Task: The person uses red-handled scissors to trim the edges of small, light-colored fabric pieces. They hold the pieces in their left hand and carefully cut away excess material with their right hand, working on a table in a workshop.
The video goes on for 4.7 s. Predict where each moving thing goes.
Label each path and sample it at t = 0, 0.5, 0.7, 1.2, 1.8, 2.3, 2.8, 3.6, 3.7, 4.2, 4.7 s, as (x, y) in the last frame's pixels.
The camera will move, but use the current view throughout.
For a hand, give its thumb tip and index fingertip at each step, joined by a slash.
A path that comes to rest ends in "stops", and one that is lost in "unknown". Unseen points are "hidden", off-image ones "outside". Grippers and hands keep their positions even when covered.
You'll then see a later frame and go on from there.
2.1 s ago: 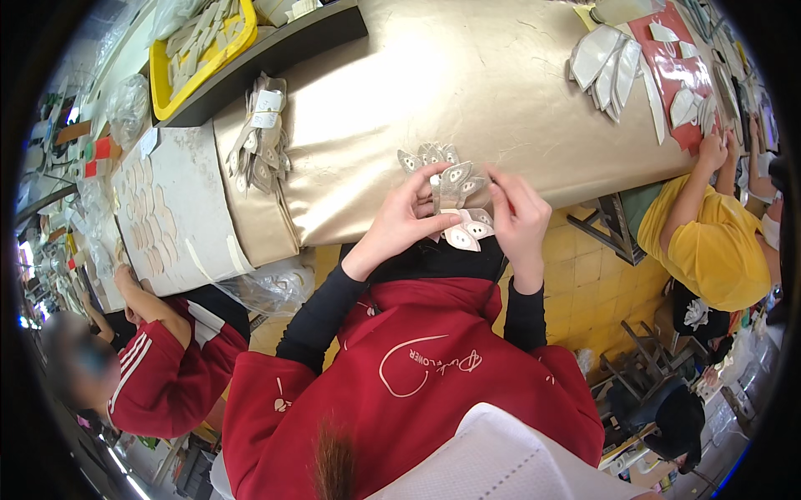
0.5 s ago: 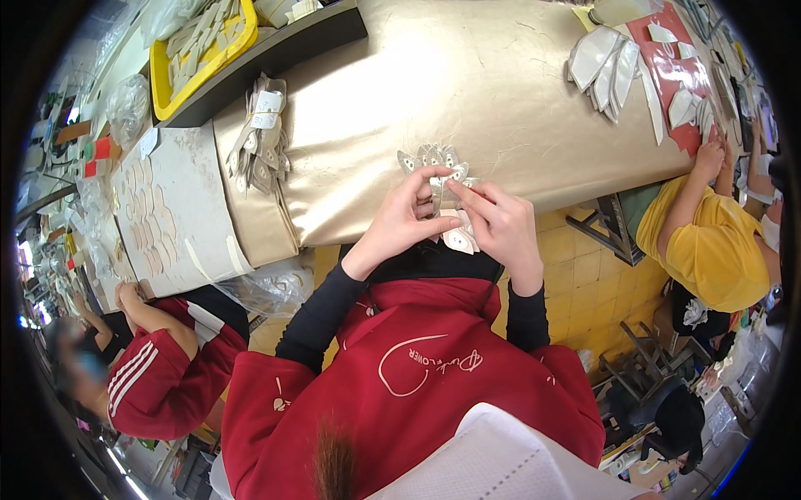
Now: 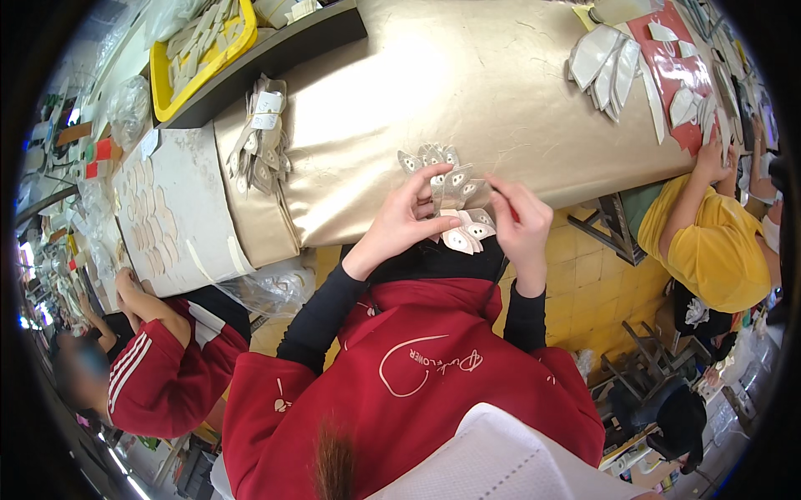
red-handled thread snips: (513, 212) (560, 195) (553, 190) (503, 203) (476, 211) (473, 211) (485, 206) (504, 199) (495, 201) (431, 202) (410, 186)
bundle of beige fabric pieces: (453, 200) (453, 199) (455, 200) (454, 200) (455, 196) (452, 197) (452, 198) (465, 195) (456, 200) (396, 210) (403, 192)
left hand: (457, 220)/(450, 165) (455, 221)/(451, 167) (452, 223)/(451, 167) (453, 220)/(453, 182) (455, 218)/(450, 214) (455, 220)/(445, 196) (456, 221)/(457, 182) (462, 199)/(464, 187) (458, 193)/(460, 181) (394, 203)/(374, 163) (393, 192)/(397, 170)
right hand: (496, 192)/(490, 177) (553, 177)/(557, 160) (546, 181)/(551, 163) (491, 201)/(488, 175) (478, 215)/(469, 190) (472, 212)/(460, 189) (483, 209)/(475, 194) (501, 208)/(492, 168) (493, 213)/(485, 172) (427, 203)/(406, 182) (421, 197)/(393, 172)

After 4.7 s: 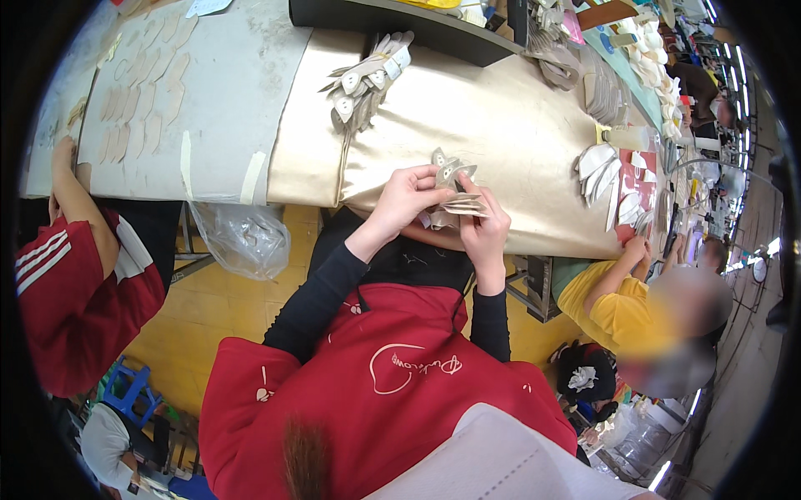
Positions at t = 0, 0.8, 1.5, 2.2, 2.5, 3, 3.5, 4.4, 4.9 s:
red-handled thread snips: (463, 191) (460, 197) (459, 198) (464, 210) (451, 210) (452, 213) (453, 216) (464, 222) (467, 223)
bundle of beige fabric pieces: (454, 194) (456, 198) (455, 199) (453, 197) (450, 203) stops
left hand: (449, 190)/(453, 174) (451, 201)/(441, 175) (445, 196)/(446, 172) (441, 201)/(441, 178) (439, 205)/(446, 187) (430, 202)/(435, 195) (435, 210)/(438, 208) (444, 219)/(447, 192) (444, 211)/(448, 194)
right hand: (463, 204)/(461, 174) (456, 211)/(458, 185) (456, 211)/(460, 186) (454, 218)/(457, 202) (449, 223)/(457, 201) (448, 226)/(456, 205) (449, 223)/(458, 202) (451, 223)/(463, 202) (460, 225)/(462, 205)

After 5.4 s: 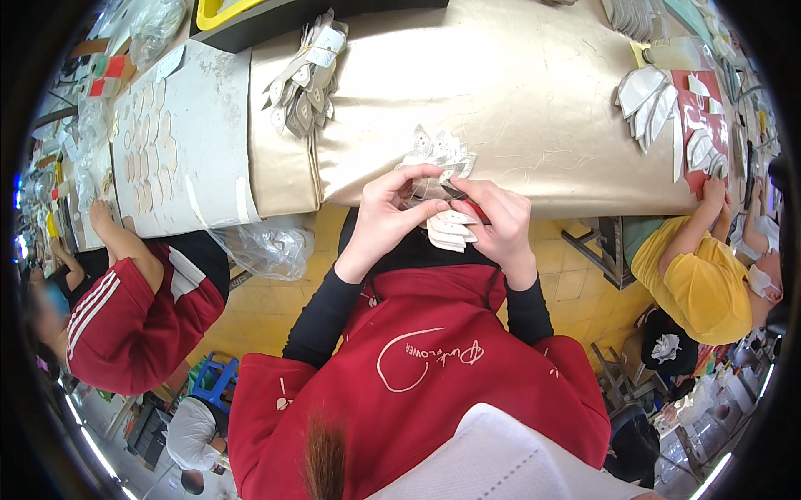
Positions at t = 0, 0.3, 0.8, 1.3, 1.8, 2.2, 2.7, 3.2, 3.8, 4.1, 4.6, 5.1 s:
red-handled thread snips: (468, 201) (470, 200) (468, 198) (468, 198) (455, 197) (455, 191) (459, 201) (485, 199) (516, 196) (510, 209) (482, 197) (453, 190)
right hand: (455, 200)/(454, 179) (455, 203)/(456, 178) (449, 203)/(457, 174) (451, 202)/(457, 176) (455, 205)/(449, 178) (458, 211)/(447, 186) (459, 205)/(452, 180) (465, 205)/(451, 188) (478, 191)/(482, 170) (475, 207)/(470, 206) (459, 195)/(465, 173) (461, 201)/(448, 171)

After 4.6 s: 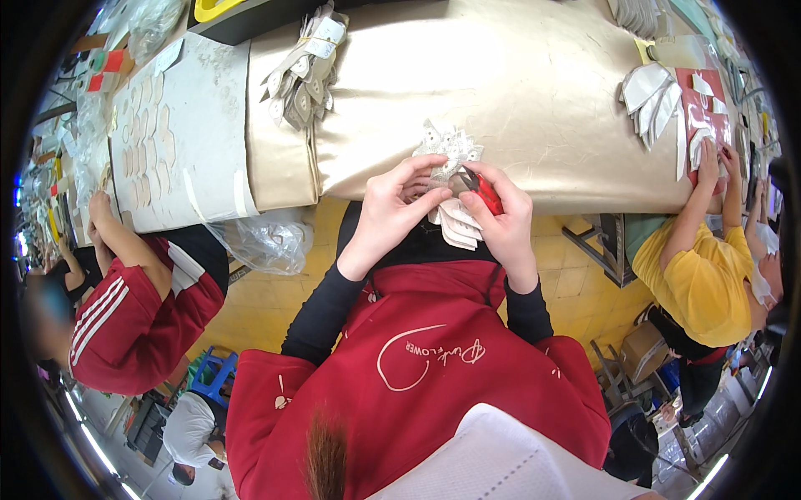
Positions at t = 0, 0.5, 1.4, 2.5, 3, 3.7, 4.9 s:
red-handled thread snips: (484, 191) (455, 184) hidden (487, 207) (495, 186) (505, 179) (503, 176)
bundle of beige fabric pieces: (451, 185) (448, 185) (451, 183) (447, 171) (446, 169) (444, 169) (453, 167)
left hand: (444, 194)/(443, 158) (436, 187)/(438, 155) (434, 182)/(424, 145) (425, 165)/(416, 135) (425, 163)/(428, 144) (426, 164)/(428, 164) (443, 189)/(443, 150)
right hand: (461, 189)/(467, 167) (463, 195)/(450, 165) (481, 180)/(477, 157) (452, 205)/(447, 199) (467, 178)/(462, 168) (474, 167)/(470, 149) (470, 171)/(480, 142)

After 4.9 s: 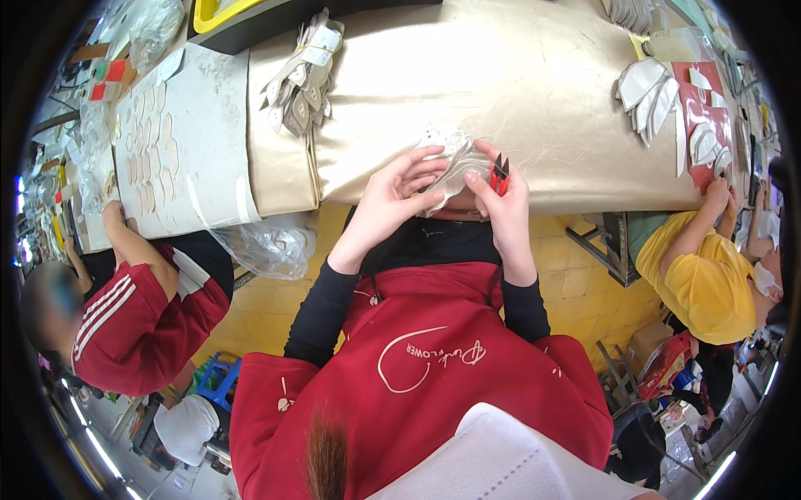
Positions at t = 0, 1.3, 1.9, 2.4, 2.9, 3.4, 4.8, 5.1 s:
red-handled thread snips: (501, 177) (496, 209) (526, 158) (551, 128) (472, 163) (469, 146) hidden (537, 140)
bundle of beige fabric pieces: (451, 170) (425, 185) (445, 152) (440, 146) (432, 149) (436, 151) stops
left hand: (440, 192)/(440, 153) (420, 196)/(422, 168) (429, 151)/(447, 139) (416, 148)/(438, 134) (424, 154)/(438, 138) (443, 151)/(445, 140) (439, 154)/(449, 140) (442, 159)/(448, 141)
right hand: (467, 173)/(477, 145) (455, 213)/(463, 187) (505, 147)/(519, 121) (542, 127)/(544, 106) (443, 158)/(446, 131) (473, 150)/(461, 124) (479, 146)/(466, 133) (525, 129)/(528, 111)

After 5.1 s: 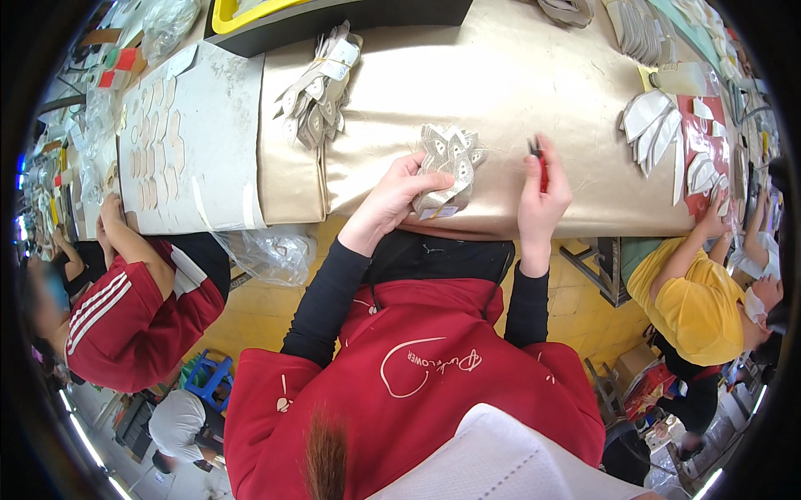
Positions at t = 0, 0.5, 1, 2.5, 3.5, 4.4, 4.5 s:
red-handled thread snips: (542, 167) (493, 189) (509, 184) (493, 185) (494, 189) stops
left hand: (449, 180)/(455, 163) (445, 166)/(455, 161) (446, 167)/(457, 166) (448, 178)/(455, 172) (442, 186)/(454, 182) stops
right hand: (531, 156)/(535, 139) (470, 182)/(478, 185) (499, 176)/(500, 149) (484, 180)/(483, 164) (488, 192)/(488, 181) stops

